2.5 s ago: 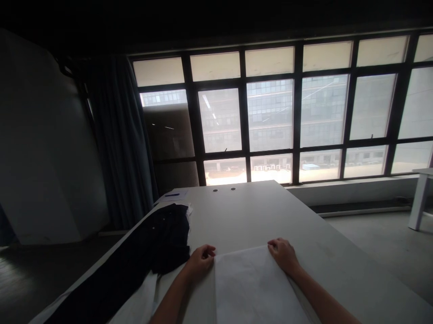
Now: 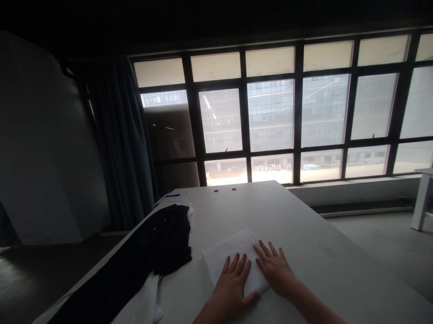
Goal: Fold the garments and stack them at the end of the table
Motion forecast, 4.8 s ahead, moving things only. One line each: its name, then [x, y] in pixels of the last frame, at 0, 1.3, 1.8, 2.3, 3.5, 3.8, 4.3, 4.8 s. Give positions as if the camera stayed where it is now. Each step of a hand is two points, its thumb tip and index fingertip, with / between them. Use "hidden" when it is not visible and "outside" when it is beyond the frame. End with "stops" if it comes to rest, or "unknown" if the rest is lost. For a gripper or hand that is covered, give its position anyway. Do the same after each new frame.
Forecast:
folded white garment: [235, 263] [231, 257] [232, 256] [232, 257] [233, 257] [233, 265] [246, 282] [246, 282]
left hand: [258, 296]/[253, 260] [254, 293]/[254, 273] [253, 292]/[255, 280] [254, 292]/[254, 280] [251, 281]/[252, 262] [248, 277]/[246, 266] [256, 291]/[247, 257] [231, 259]/[221, 245]
right hand: [257, 259]/[254, 245] [269, 249]/[269, 252] [268, 247]/[268, 250] [267, 246]/[265, 248] [272, 250]/[264, 247] [270, 263]/[261, 262] [250, 262]/[243, 247] [257, 257]/[257, 243]

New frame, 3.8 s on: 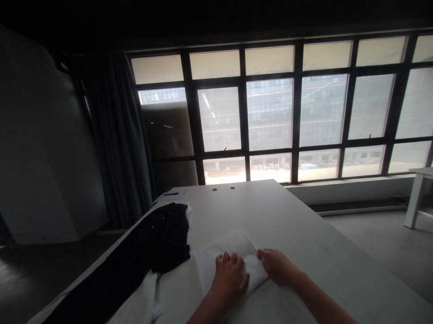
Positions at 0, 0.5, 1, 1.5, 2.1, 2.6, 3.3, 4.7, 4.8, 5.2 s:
folded white garment: [231, 263] [244, 280] [244, 280] [240, 280] [245, 278] stops
left hand: [247, 275]/[244, 264] [254, 288]/[246, 255] [229, 258]/[220, 244] [229, 258]/[220, 244] [248, 284]/[251, 263] [248, 283]/[247, 258] unknown
right hand: [268, 261]/[260, 260] [249, 260]/[242, 246] [256, 256]/[256, 241] [244, 268]/[245, 251] [254, 264]/[249, 250] stops

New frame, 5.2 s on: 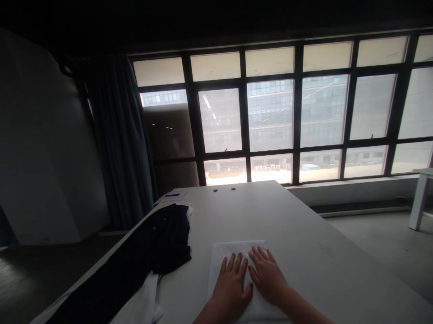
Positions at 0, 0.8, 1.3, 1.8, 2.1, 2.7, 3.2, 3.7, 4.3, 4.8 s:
folded white garment: [246, 280] [246, 280] [246, 280] [246, 280] [246, 280] [246, 280] [246, 280] [246, 280] [246, 279] [250, 269]
left hand: [253, 285]/[249, 258] [253, 284]/[249, 258] [253, 284]/[249, 259] [253, 284]/[249, 259] [253, 284]/[248, 258] [253, 284]/[249, 259] [252, 284]/[249, 258] [252, 284]/[249, 258] [252, 283]/[249, 258] [246, 277]/[249, 262]

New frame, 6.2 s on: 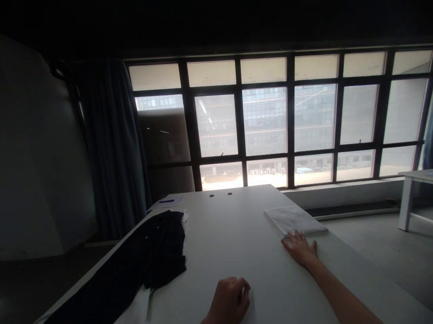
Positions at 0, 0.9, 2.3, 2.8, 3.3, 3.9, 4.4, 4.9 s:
dark navy polo shirt: [131, 269] [131, 269] [131, 269] hidden hidden [194, 273] [227, 272] [233, 275]
left hand: [244, 294]/[248, 295] [244, 297]/[250, 296] [223, 297]/[228, 276] unknown
right hand: [284, 241]/[289, 232] [285, 242]/[286, 230] [264, 269]/[263, 254] [264, 269]/[263, 254] [264, 269]/[264, 255] [245, 321]/[232, 292] [265, 270]/[257, 262] [264, 271]/[266, 267]

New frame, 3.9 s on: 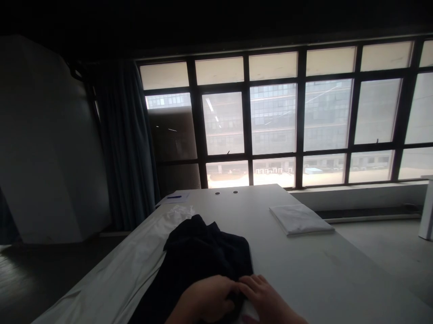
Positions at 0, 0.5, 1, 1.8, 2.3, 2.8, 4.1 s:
dark navy polo shirt: [200, 268] [231, 269] [238, 272] [242, 277] [242, 288] [239, 286] [239, 284]
left hand: [234, 309]/[244, 293] [218, 300]/[225, 269] [231, 315]/[230, 286] [231, 283]/[226, 257] [221, 275]/[219, 269] unknown
right hand: [248, 319]/[236, 289] [270, 270]/[261, 261] [269, 271]/[271, 267] [267, 286]/[263, 267] [275, 258]/[277, 262] [282, 250]/[283, 252] [267, 268]/[268, 250]

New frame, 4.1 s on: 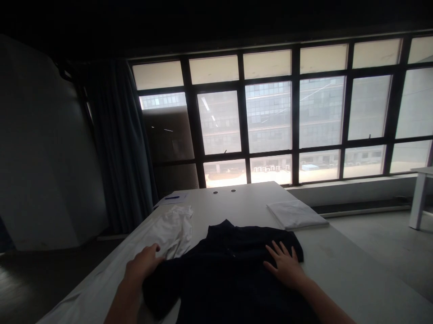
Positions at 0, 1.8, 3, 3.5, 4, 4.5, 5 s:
dark navy polo shirt: [238, 279] [258, 276] [259, 283] [264, 278] [260, 276] [261, 279] [266, 274]
left hand: [162, 253]/[158, 251] [212, 273]/[207, 256] [202, 286]/[202, 279] [212, 266]/[214, 255] [215, 255]/[208, 246] [220, 266]/[219, 251] [222, 272]/[218, 259]
right hand: [265, 262]/[266, 245] [309, 247]/[317, 249] [318, 262]/[314, 257] [304, 220]/[306, 207] [277, 255]/[282, 242] [294, 241]/[295, 245] [298, 232]/[295, 228]

